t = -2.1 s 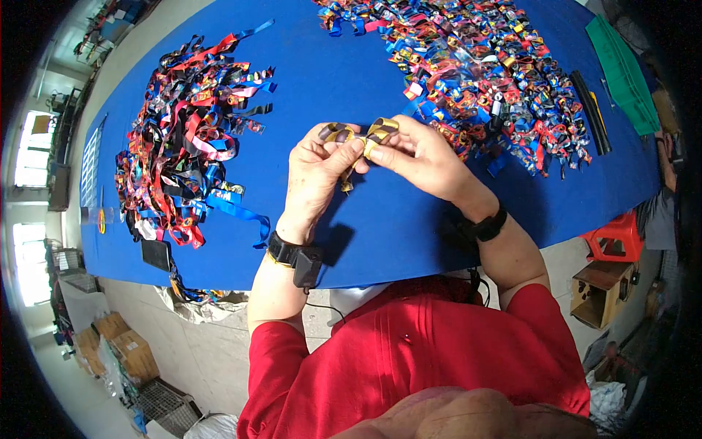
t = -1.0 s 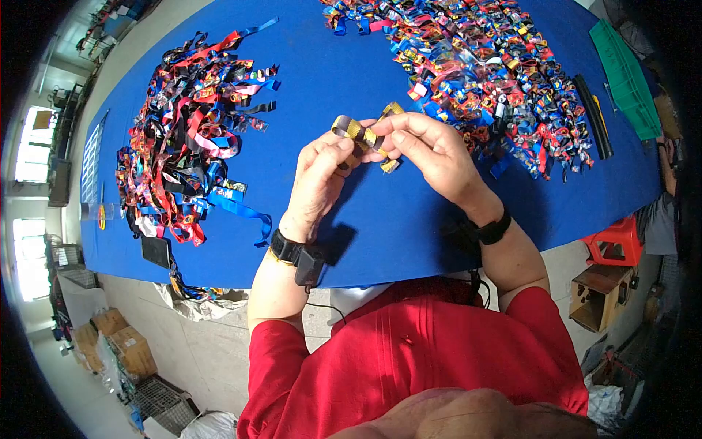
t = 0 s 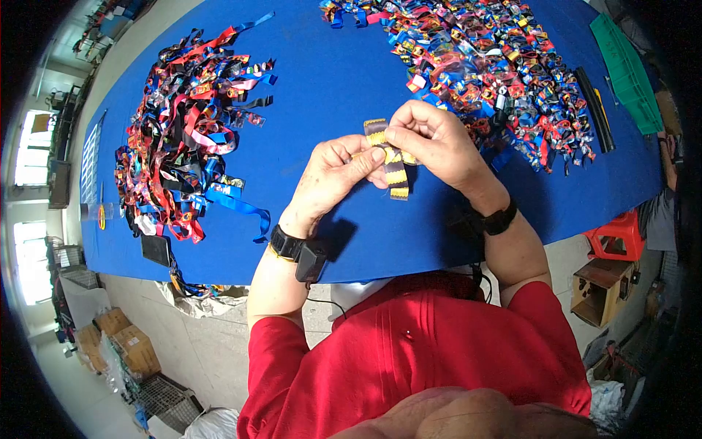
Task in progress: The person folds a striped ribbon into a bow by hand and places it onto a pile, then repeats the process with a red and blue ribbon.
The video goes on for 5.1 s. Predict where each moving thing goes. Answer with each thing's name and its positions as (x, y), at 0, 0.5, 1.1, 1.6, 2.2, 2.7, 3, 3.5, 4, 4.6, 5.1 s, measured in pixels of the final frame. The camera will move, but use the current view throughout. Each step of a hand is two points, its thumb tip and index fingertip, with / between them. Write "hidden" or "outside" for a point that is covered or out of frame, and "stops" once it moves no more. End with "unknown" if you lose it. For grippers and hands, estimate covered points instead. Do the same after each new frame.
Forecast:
yellow and brown striped ribbon: (389, 154) (389, 150) (376, 140) (379, 131) (375, 136) (372, 140) (374, 143) (377, 145) (376, 145) (379, 139) (370, 132)
left hand: (380, 152)/(391, 152) (377, 148)/(384, 155) (363, 135)/(372, 139) (361, 145)/(377, 112) (361, 144)/(368, 126) (359, 139)/(360, 123) (366, 143)/(368, 130) (371, 146)/(370, 126) (374, 148)/(370, 137) (370, 142)/(382, 138) (369, 139)/(374, 138)

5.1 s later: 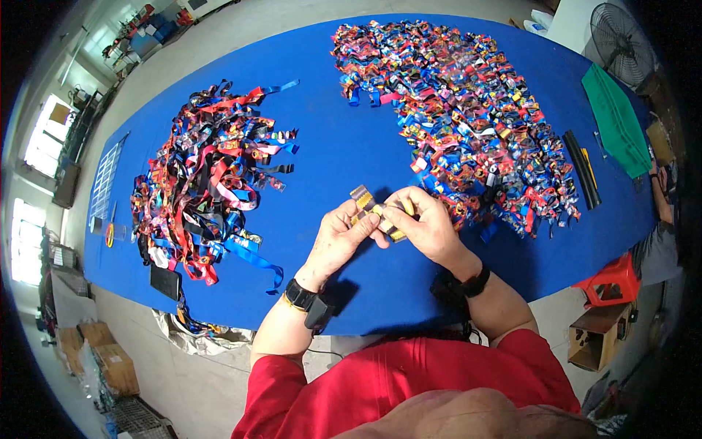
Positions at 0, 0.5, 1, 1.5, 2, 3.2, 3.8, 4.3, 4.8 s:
yellow and brown striped ribbon: (377, 211) (374, 209) (370, 211) (348, 223) (314, 226) (331, 206) (346, 207) (385, 199) (397, 88)
left hand: (376, 217)/(380, 216) (370, 214)/(375, 210) (370, 213)/(373, 212) (367, 212)/(369, 214) (348, 199)/(352, 203) (347, 197)/(352, 200) (349, 197)/(353, 196) (361, 189)/(363, 191) (371, 92)/(372, 94)
right hand: (390, 210)/(390, 207) (388, 212)/(387, 211) (388, 215)/(385, 211) (387, 216)/(387, 211) (388, 210)/(386, 197) (422, 387)/(443, 411) (535, 393)/(552, 418) (599, 403)/(575, 408) (613, 391)/(593, 389)

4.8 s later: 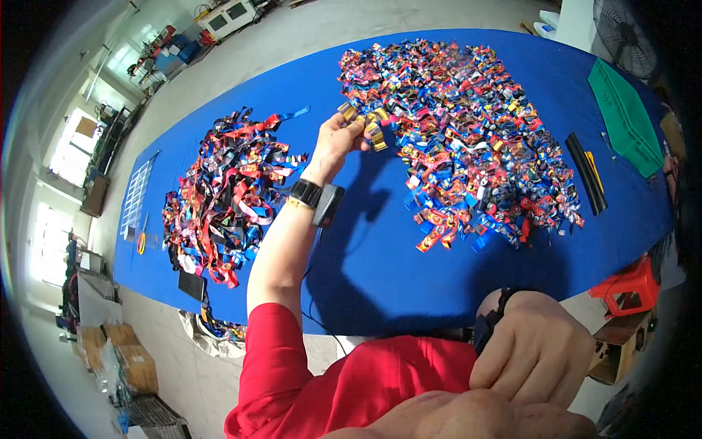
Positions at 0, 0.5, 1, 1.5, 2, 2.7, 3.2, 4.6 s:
left hand: (362, 120)/(364, 120) (366, 111)/(366, 112) (366, 111)/(358, 116) (362, 115)/(339, 105) (368, 123)/(373, 116) (363, 126)/(364, 121) (371, 278)/(374, 260) (346, 299)/(340, 309)
right hand: (545, 414)/(532, 406) (534, 372)/(539, 355) (515, 344)/(523, 342) (561, 320)/(533, 322) (522, 349)/(527, 342) (538, 372)/(536, 360) (550, 422)/(547, 410) (552, 405)/(530, 416)

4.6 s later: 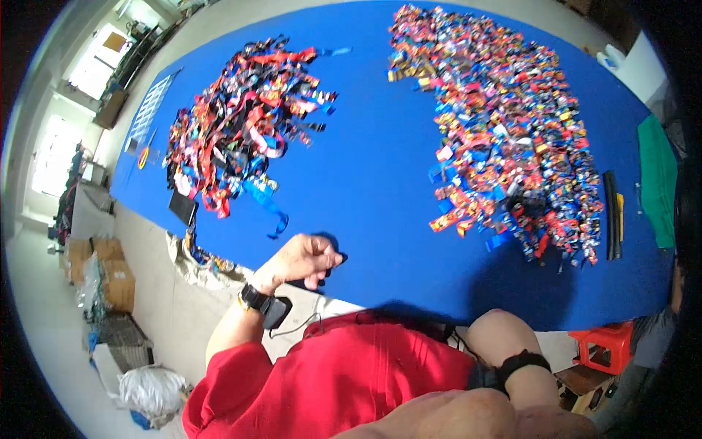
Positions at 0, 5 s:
blue printed ribbon: (264, 200) (423, 266)
left hand: (340, 260)/(330, 268) (413, 282)/(410, 267)

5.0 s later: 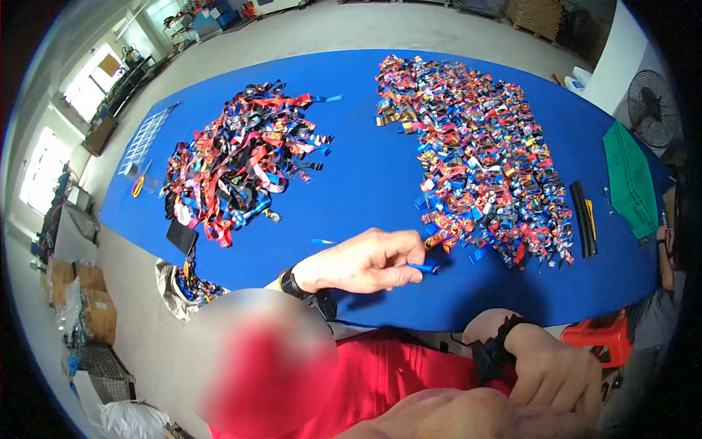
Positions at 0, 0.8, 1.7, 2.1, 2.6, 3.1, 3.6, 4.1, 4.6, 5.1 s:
blue printed ribbon: (420, 268) (385, 227) (350, 200) (318, 188) stops
red printed ribbon: hidden hidden hidden hidden hidden hidden (251, 168) (398, 224) (398, 208) (395, 209)
left hand: (417, 274)/(413, 264) (339, 181)/(353, 180) (293, 165)/(292, 150) (296, 167)/(288, 147) (256, 166)/(242, 159) (211, 188)/(209, 194) (280, 179)/(280, 173) (395, 216)/(397, 218) (381, 210)/(385, 196) (385, 211)/(390, 208)
right hand: (580, 430)/outside (403, 253)/(400, 249) (379, 255)/(372, 250) (379, 255)/(372, 251) (379, 256)/(372, 251) (381, 260)/(373, 253) (384, 250)/(375, 242) (405, 218)/(401, 217) (416, 206)/(405, 210) (410, 209)/(399, 211)

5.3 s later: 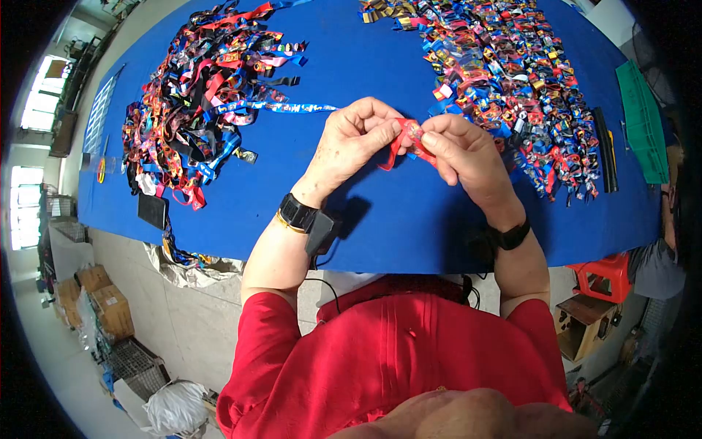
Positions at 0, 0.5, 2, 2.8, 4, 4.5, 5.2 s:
red printed ribbon: (410, 131) (412, 135) (374, 114) (365, 105) (373, 113) (357, 105) (365, 116)
left hand: (399, 125)/(403, 123) (409, 134)/(408, 134) (316, 81)/(334, 87) (333, 82)/(351, 97) (345, 85)/(357, 101) (339, 83)/(353, 91) (346, 93)/(357, 106)
right hand: (428, 135)/(419, 136) (424, 139)/(422, 138) (425, 156)/(418, 155) (458, 315)/(381, 272) (457, 391)/(344, 412) (404, 106)/(378, 27) (376, 84)/(379, 69)

